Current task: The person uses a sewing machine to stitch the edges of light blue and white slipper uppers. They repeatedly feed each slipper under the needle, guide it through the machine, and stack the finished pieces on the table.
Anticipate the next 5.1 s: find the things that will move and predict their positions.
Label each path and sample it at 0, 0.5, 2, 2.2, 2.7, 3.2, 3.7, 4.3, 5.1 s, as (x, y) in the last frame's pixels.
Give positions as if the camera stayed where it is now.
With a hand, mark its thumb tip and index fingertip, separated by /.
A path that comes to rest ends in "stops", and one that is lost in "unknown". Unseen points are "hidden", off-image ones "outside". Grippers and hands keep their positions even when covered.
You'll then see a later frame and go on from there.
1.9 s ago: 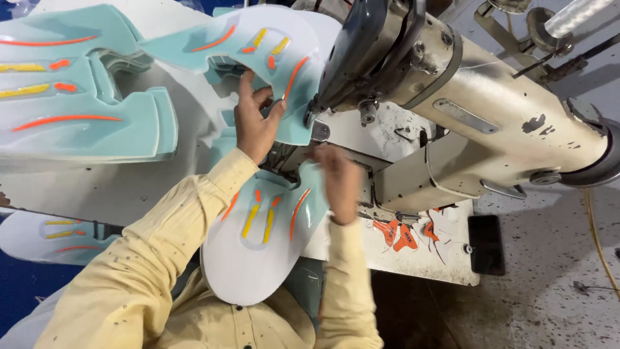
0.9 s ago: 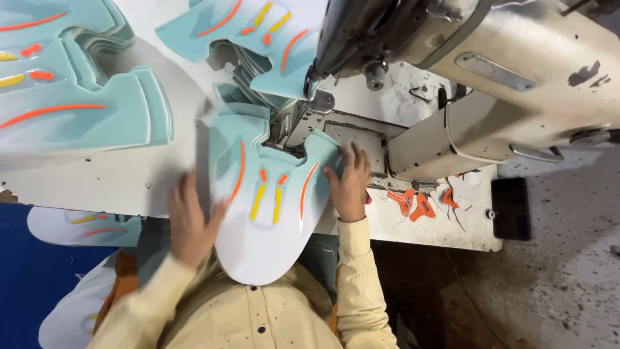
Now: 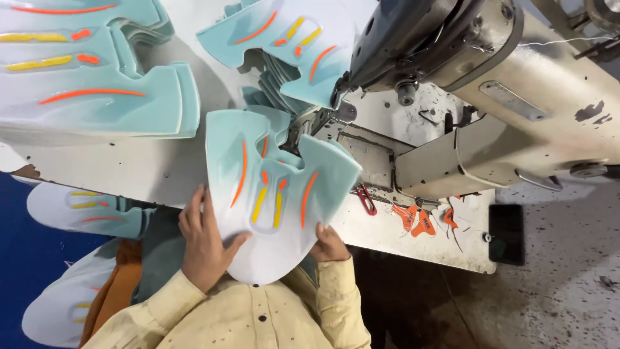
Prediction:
light blue and white slipper upper: (291, 42) (291, 42) (291, 42) (291, 42) (299, 1) outside stops
light blue and white slipper upper: (271, 194) (262, 198) (251, 163) (246, 169) (249, 163) (245, 172) (242, 143) (259, 94) (272, 34)
left hand: (249, 235)/(208, 192) (229, 248)/(227, 219) (222, 216)/(221, 192) (219, 222)/(217, 200) (234, 211)/(229, 197) (219, 220)/(218, 202) (207, 181)/(208, 162) (225, 126)/(217, 103) (247, 71)/(234, 48)
right hand: (319, 224)/(310, 211) (326, 190)/(323, 176) (480, 186)/(506, 183) (493, 173)/(529, 172) (328, 83)/(340, 72) (348, 157)/(330, 153) (313, 151)/(298, 151) (308, 156)/(298, 147) (315, 130)/(296, 133)

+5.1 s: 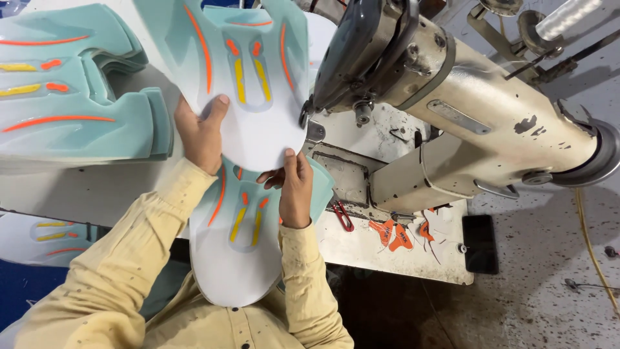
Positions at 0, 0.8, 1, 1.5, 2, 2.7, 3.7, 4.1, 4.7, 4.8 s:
light blue and white slipper upper: (248, 66) (201, 80) (206, 116) (231, 146) (239, 119) (251, 72) (262, 70) stops
light blue and white slipper upper: (250, 213) (250, 213) (250, 213) (250, 213) (250, 213) (250, 213) (250, 213) (237, 210) (226, 204) (225, 204)
left hand: (226, 99)/(214, 79) (227, 156)/(223, 144) (165, 163)/(163, 127) (234, 216)/(219, 171) (251, 181)/(224, 141) (270, 121)/(237, 82) (241, 169)/(217, 135) (202, 248)/(178, 214) (198, 256)/(202, 237) (197, 258)/(200, 241)
right hand: (291, 149)/(274, 152) (275, 154)/(266, 153) (283, 157)/(277, 148) (299, 151)/(291, 140) (298, 149)/(285, 146) (294, 153)/(279, 158) (320, 185)/(334, 169) (288, 221)/(290, 198) (301, 160)/(289, 161) (301, 156)/(288, 160)

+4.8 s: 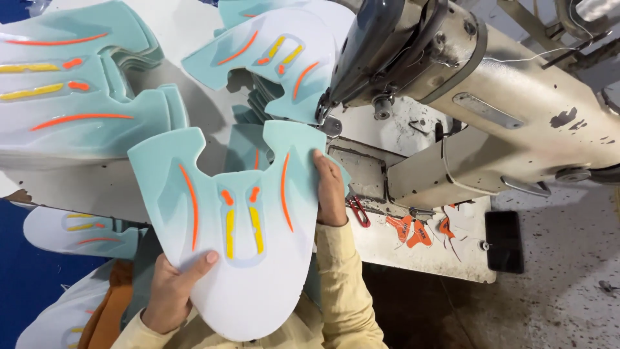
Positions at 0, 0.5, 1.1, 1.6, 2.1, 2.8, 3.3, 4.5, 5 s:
light blue and white slipper upper: (276, 60) (276, 60) (276, 60) (276, 60) (287, 26) (293, 38) stops
light blue and white slipper upper: (242, 213) (246, 192) (245, 189) (246, 190) (256, 189) (237, 191) (236, 153) (257, 60) (224, 64)
left hand: (213, 256)/(216, 238) (215, 231)/(218, 215) (216, 225)/(217, 213) (229, 222)/(228, 212) (239, 219)/(240, 212) (202, 219)/(204, 203) (205, 177)/(205, 164) (234, 89)/(227, 78) (229, 128)/(224, 116)
right hand: (318, 152)/(305, 157) (318, 141)/(308, 153) (465, 194)/(491, 189) (351, 113)/(357, 106) (330, 81)/(320, 65) (303, 190)/(293, 179) (306, 153)/(301, 171) (305, 146)/(289, 147) (308, 144)/(292, 143)

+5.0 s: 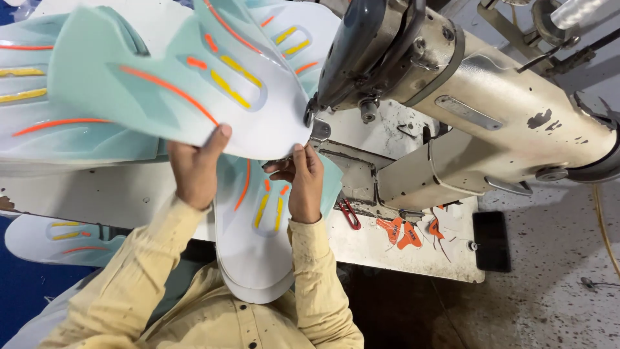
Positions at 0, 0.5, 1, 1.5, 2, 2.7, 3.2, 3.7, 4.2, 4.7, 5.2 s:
light blue and white slipper upper: (219, 68) (215, 132) (238, 135) (249, 96) (255, 67) (272, 47) (271, 64) stops
light blue and white slipper upper: (272, 202) (272, 202) (272, 202) (272, 202) (272, 202) (272, 202) (272, 202) (258, 229) (227, 207) (228, 184) (230, 187)
left hand: (224, 129)/(219, 118) (143, 171)/(196, 143) (244, 200)/(227, 152) (257, 160)/(232, 114) (270, 122)/(241, 81) (286, 92)/(261, 54) (237, 213)/(214, 182) (225, 250)/(213, 222) (203, 261)/(203, 245) (202, 234)/(201, 218) (206, 235)/(205, 220)
right hand: (300, 144)/(284, 143) (300, 148)/(289, 147) (305, 147)/(293, 145) (305, 144)/(292, 153) (302, 149)/(288, 149) (455, 185)/(474, 182) (330, 175)/(346, 160) (329, 218)/(323, 199) (298, 145)/(286, 151) (299, 155)/(301, 163) (443, 186)/(471, 183)

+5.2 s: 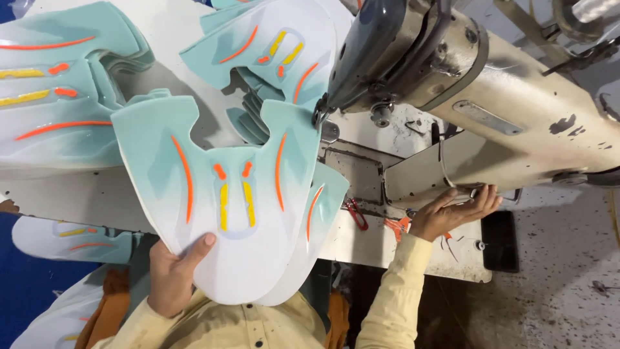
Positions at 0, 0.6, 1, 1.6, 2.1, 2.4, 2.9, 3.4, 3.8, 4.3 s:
light blue and white slipper upper: (277, 58) (280, 35) (275, 27) stops
light blue and white slipper upper: (235, 189) (236, 184) (229, 177) (239, 146) (248, 107) (257, 89) (255, 59) (220, 74) (218, 122) (240, 141)
left hand: (210, 238)/(209, 222) (215, 236)/(211, 218) (197, 218)/(198, 204) (209, 180)/(209, 164) (219, 134)/(213, 119) (228, 116)/(222, 102) (236, 91)/(228, 79) (238, 136)/(228, 122) (102, 138)/(177, 131) (250, 211)/(229, 167)
right hand: (457, 191)/(487, 188) (331, 74)/(336, 48) (353, 151)/(329, 156) (305, 161)/(295, 151) (293, 177)/(282, 164) (298, 161)/(282, 160) (304, 147)/(285, 154) (304, 150)/(290, 157) (294, 154)/(286, 145) (311, 149)/(300, 140)

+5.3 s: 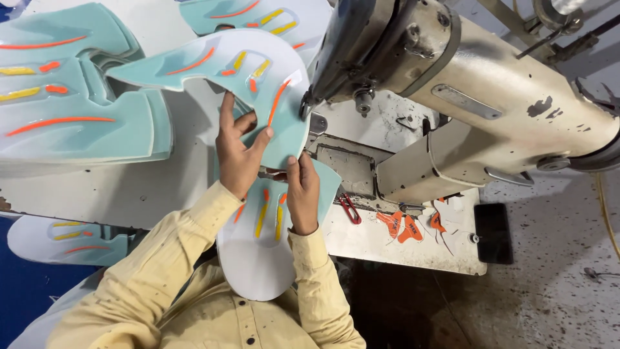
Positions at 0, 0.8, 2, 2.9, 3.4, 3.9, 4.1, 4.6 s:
light blue and white slipper upper: (246, 74) (265, 37) (262, 63) (262, 63) (262, 63) (262, 63) (262, 63) (289, 18)
light blue and white slipper upper: (271, 210) (271, 210) (267, 225) (225, 189) (226, 172) (230, 182) (240, 182) (242, 157)
left hand: (272, 134)/(235, 88) (289, 91)/(255, 51) (232, 253)/(220, 217) (201, 241)/(203, 221) (201, 219)/(205, 199) (209, 225)/(210, 209) (224, 221)/(218, 214) (226, 197)/(222, 191)
right hand: (291, 157)/(282, 152) (464, 177)/(485, 171) (324, 215)/(318, 196) (301, 133)/(289, 144) (472, 176)/(498, 172) (424, 156)/(431, 145) (336, 111)/(353, 102) (325, 57)/(335, 47)

